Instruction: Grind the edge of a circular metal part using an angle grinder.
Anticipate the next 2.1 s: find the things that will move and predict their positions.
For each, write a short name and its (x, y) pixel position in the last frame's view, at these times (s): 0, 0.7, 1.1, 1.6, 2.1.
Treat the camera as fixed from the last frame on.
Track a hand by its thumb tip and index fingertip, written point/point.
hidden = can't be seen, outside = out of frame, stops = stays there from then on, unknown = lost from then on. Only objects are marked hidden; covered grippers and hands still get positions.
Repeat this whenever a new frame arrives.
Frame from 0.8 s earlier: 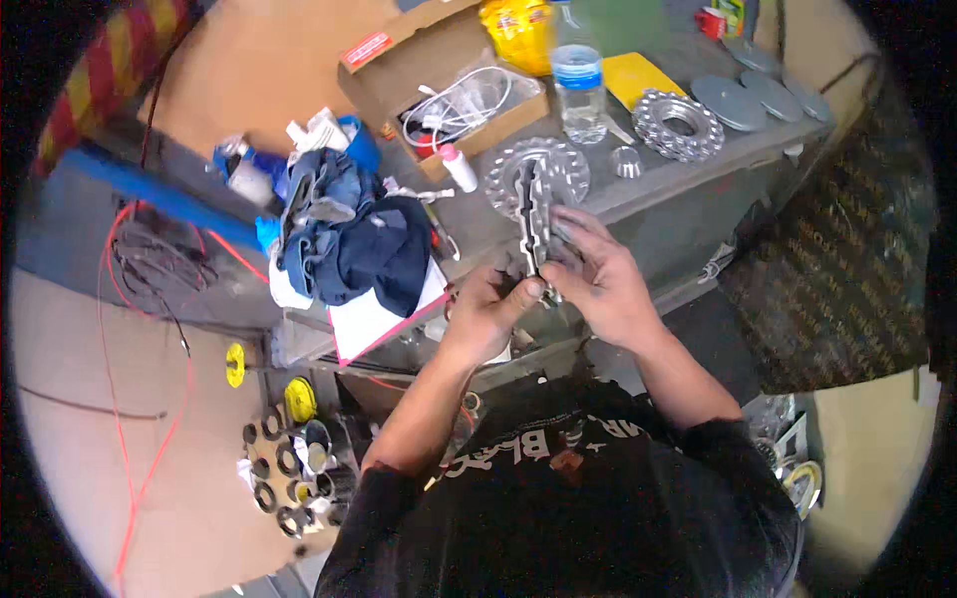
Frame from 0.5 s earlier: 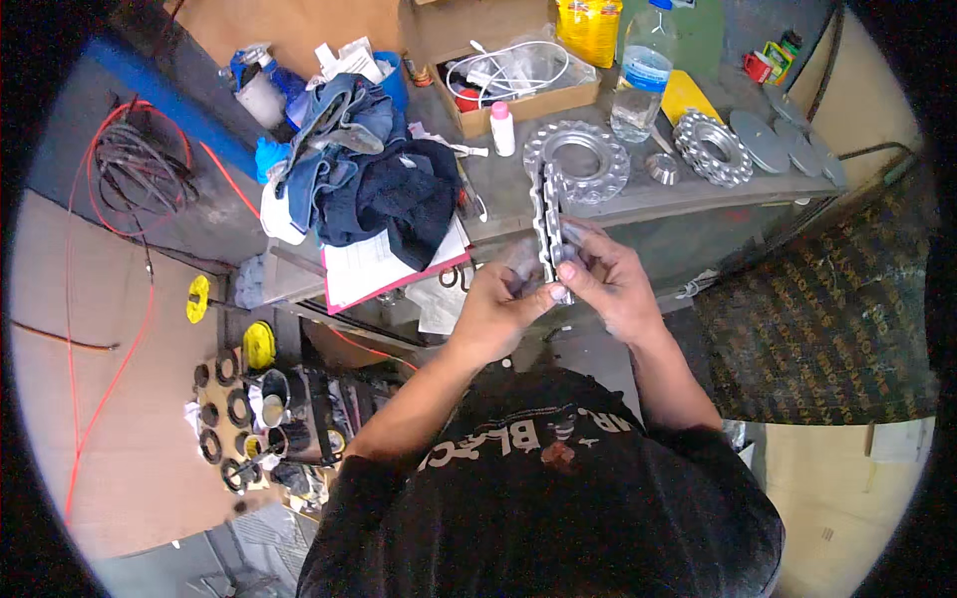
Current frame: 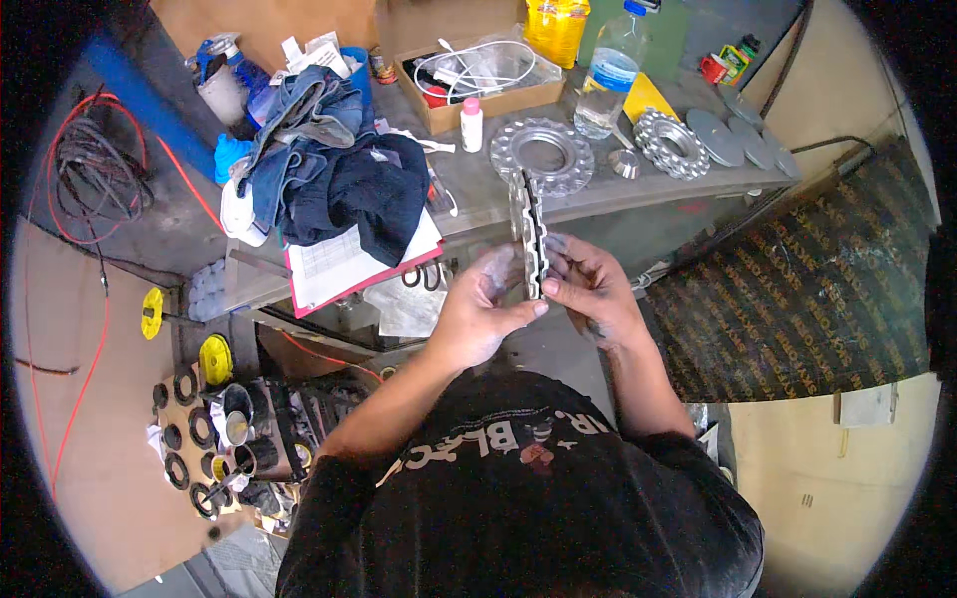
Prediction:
scalloped silver metal ring: (523, 236) (427, 353) (451, 357) (490, 326) (519, 370)
scalloped silver metal ring: (538, 238) (576, 169) (530, 151) (539, 153) (539, 153)
left hand: (546, 304)/(542, 262) (419, 353)/(427, 342) (449, 372)/(453, 352) (485, 364)/(484, 350) (457, 334)/(494, 338)
right hand: (546, 285)/(535, 235) (568, 227)/(585, 170) (542, 201)/(533, 161) (526, 379)/(523, 371) (557, 416)/(554, 398)

